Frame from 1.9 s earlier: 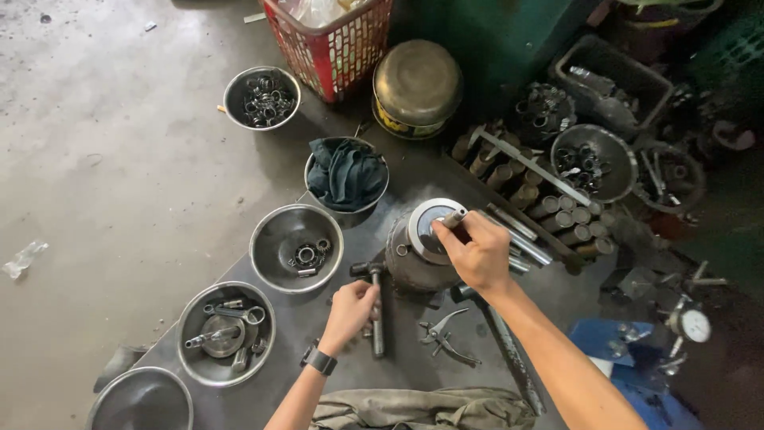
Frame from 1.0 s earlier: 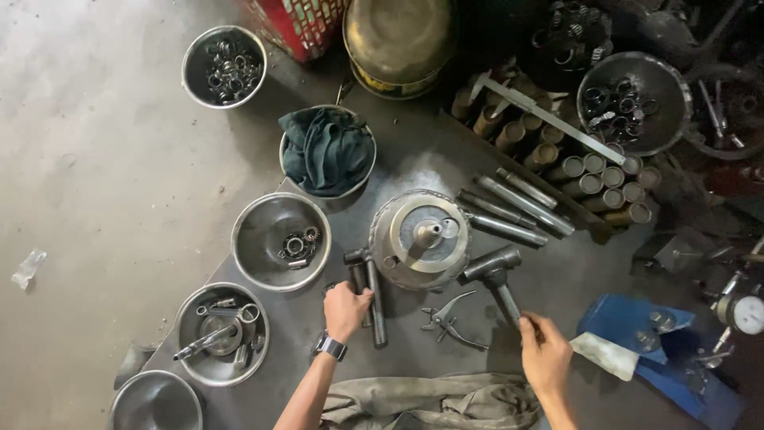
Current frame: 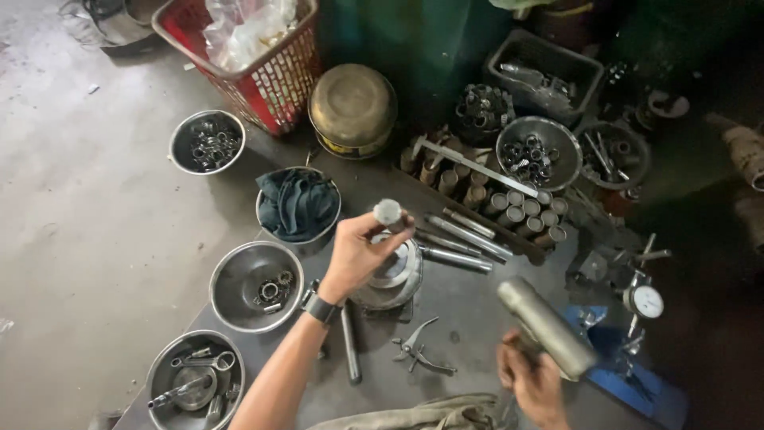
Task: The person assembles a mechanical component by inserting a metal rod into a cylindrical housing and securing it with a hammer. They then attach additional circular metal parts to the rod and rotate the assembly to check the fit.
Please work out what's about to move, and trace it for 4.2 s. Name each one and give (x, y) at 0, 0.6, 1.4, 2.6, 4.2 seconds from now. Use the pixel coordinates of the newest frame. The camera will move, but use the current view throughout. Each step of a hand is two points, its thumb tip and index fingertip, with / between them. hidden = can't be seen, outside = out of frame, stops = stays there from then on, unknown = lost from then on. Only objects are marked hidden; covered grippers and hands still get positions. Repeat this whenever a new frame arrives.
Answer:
steel crankshaft with connecting rod: (394, 259) (394, 259) (394, 259) (394, 259) (250, 284)
steel hammer: (540, 337) (528, 324) hidden (431, 283) (344, 360)
short steel punch: (388, 217) (399, 229) (400, 233) (315, 239) (305, 356)
left hand: (407, 230)/(406, 211) (412, 246)/(408, 230) (408, 250)/(403, 233) (360, 274)/(354, 249) (196, 290)/(238, 259)
right hand: (506, 350)/(502, 349) (549, 347)/(514, 334) (661, 249)/(640, 268) (461, 321)/(468, 307) (407, 357)/(404, 349)

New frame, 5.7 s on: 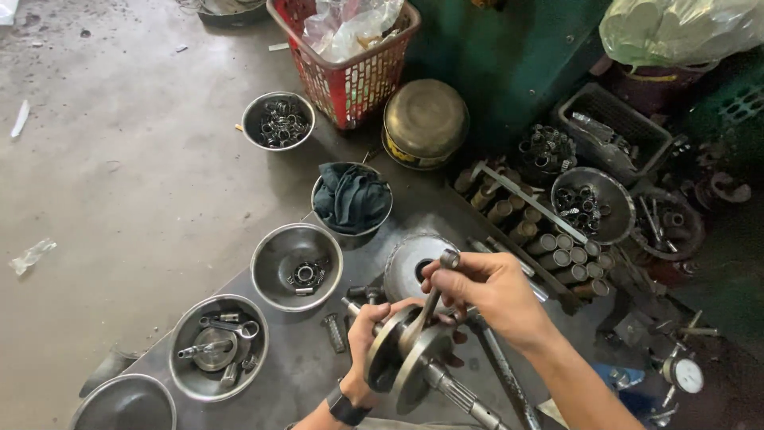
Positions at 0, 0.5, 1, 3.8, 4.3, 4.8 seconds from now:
steel crankshaft with connecting rod: (409, 356) (402, 355) (420, 327) (441, 253) stops
steel hammer: (495, 356) (495, 356) (495, 356) (495, 356) (630, 345) (511, 344)
metal snap ring pliers: (438, 363) (438, 363) (438, 363) (438, 363) (438, 363) (439, 346)
left hand: (385, 305)/(436, 308) (366, 307)/(416, 310) (376, 298)/(415, 279) (414, 409)/(421, 396) (527, 387)/(538, 369) (459, 397)/(466, 397)
right hand: (438, 281)/(428, 276) (445, 279)/(427, 279) (449, 308)/(438, 294) unknown

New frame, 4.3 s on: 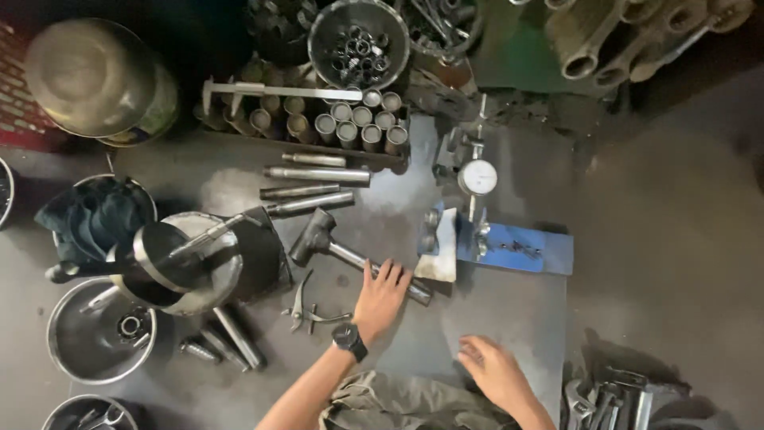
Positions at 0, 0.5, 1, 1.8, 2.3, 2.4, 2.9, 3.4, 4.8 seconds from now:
steel hammer: (343, 252) (327, 274) (310, 278) stops
blue truing stand with rollers: (495, 246) (495, 246) (495, 246) (487, 262) (509, 294) (511, 296) stops
white plastic sheet: (439, 248) (439, 248) (439, 248) (451, 273) (471, 297) (469, 297) (448, 342) (412, 272) (400, 276)
metal snap ring pliers: (304, 312) (292, 314) (264, 324) stops
left hand: (390, 289)/(391, 266) (345, 336)/(353, 331) (379, 299)/(377, 271) (437, 277)/(443, 236) (465, 316)/(459, 262) (473, 332)/(449, 268) (451, 376)/(426, 319) (378, 295)/(398, 249) (475, 326)/(466, 260)
right hand: (461, 362)/(460, 347) (502, 367)/(504, 355) (608, 308)/(607, 300) (547, 291)/(542, 253) (558, 329)/(562, 279) (553, 329)/(567, 281) (512, 365)/(515, 346) (520, 326)/(519, 321) (542, 310)/(556, 312)

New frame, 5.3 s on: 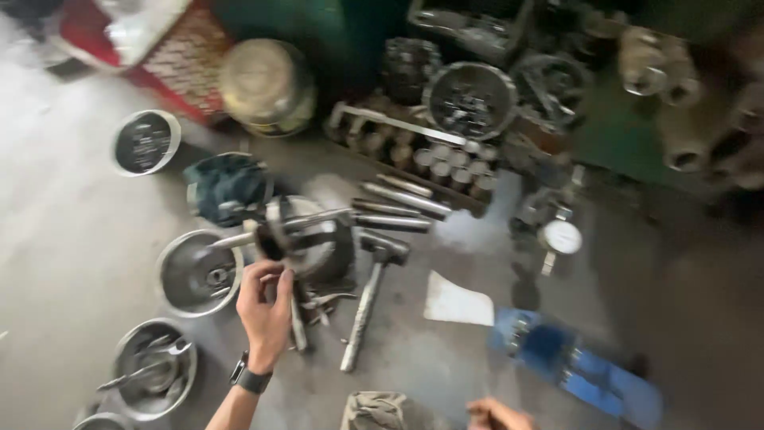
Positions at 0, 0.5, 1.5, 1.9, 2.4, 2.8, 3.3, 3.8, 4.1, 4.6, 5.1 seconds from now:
steel crankshaft with connecting rod: (277, 232) (280, 242) (605, 383) (579, 367) (567, 354) (523, 344) (548, 348) (541, 348) stops
left hand: (299, 276)/(290, 266) (270, 228)/(271, 213) (642, 389)/(607, 373) (611, 382)/(582, 362) (560, 419)/(561, 396) (502, 401)/(503, 372) (490, 324)/(501, 316) (483, 323)/(494, 319) stops
right hand: (485, 421)/(479, 408) (484, 429)/(472, 409) (615, 422)/(596, 398) (598, 385)/(583, 369) (588, 379)/(580, 364) (598, 377)/(582, 370) (527, 356)/(540, 325) (528, 360)/(538, 328) (526, 354)/(535, 328) (521, 359)/(533, 326) (521, 359)/(529, 326)

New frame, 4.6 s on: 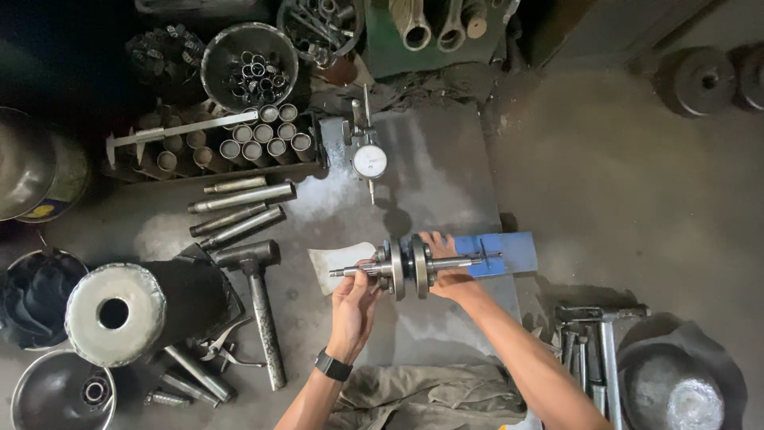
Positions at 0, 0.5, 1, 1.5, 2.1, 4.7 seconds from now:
steel crankshaft with connecting rod: (408, 266) (408, 266) (400, 265) (398, 264) (407, 267) (386, 247)
left hand: (358, 272)/(371, 261) (357, 273)/(370, 262) (353, 273)/(364, 262) (350, 270)/(362, 260) (356, 274)/(368, 262) (343, 268)/(347, 260)
right hand: (420, 278)/(415, 244) (421, 278)/(413, 246) (462, 254)/(461, 227) (460, 265)/(446, 241) (417, 273)/(413, 246) (464, 240)/(465, 263)

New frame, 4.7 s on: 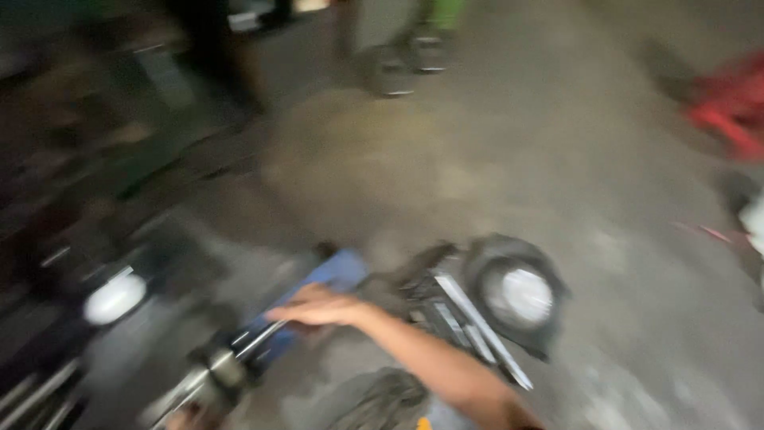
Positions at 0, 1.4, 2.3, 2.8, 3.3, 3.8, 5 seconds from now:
steel crankshaft with connecting rod: (217, 370) (252, 367) (245, 367) (247, 375) outside (412, 291) (425, 338)
left hand: (196, 417)/(198, 404) (204, 415)/(207, 394) (201, 416)/(204, 395) (196, 405)/(212, 405) outside/(161, 415) (355, 308)/(333, 268) (342, 374)/(332, 346)
right hand: (271, 322)/(293, 336) (295, 324)/(298, 330) (289, 337)/(286, 333) (297, 331)/(295, 329) (310, 321)/(263, 354) (432, 314)/(423, 278) (431, 366)/(439, 291)

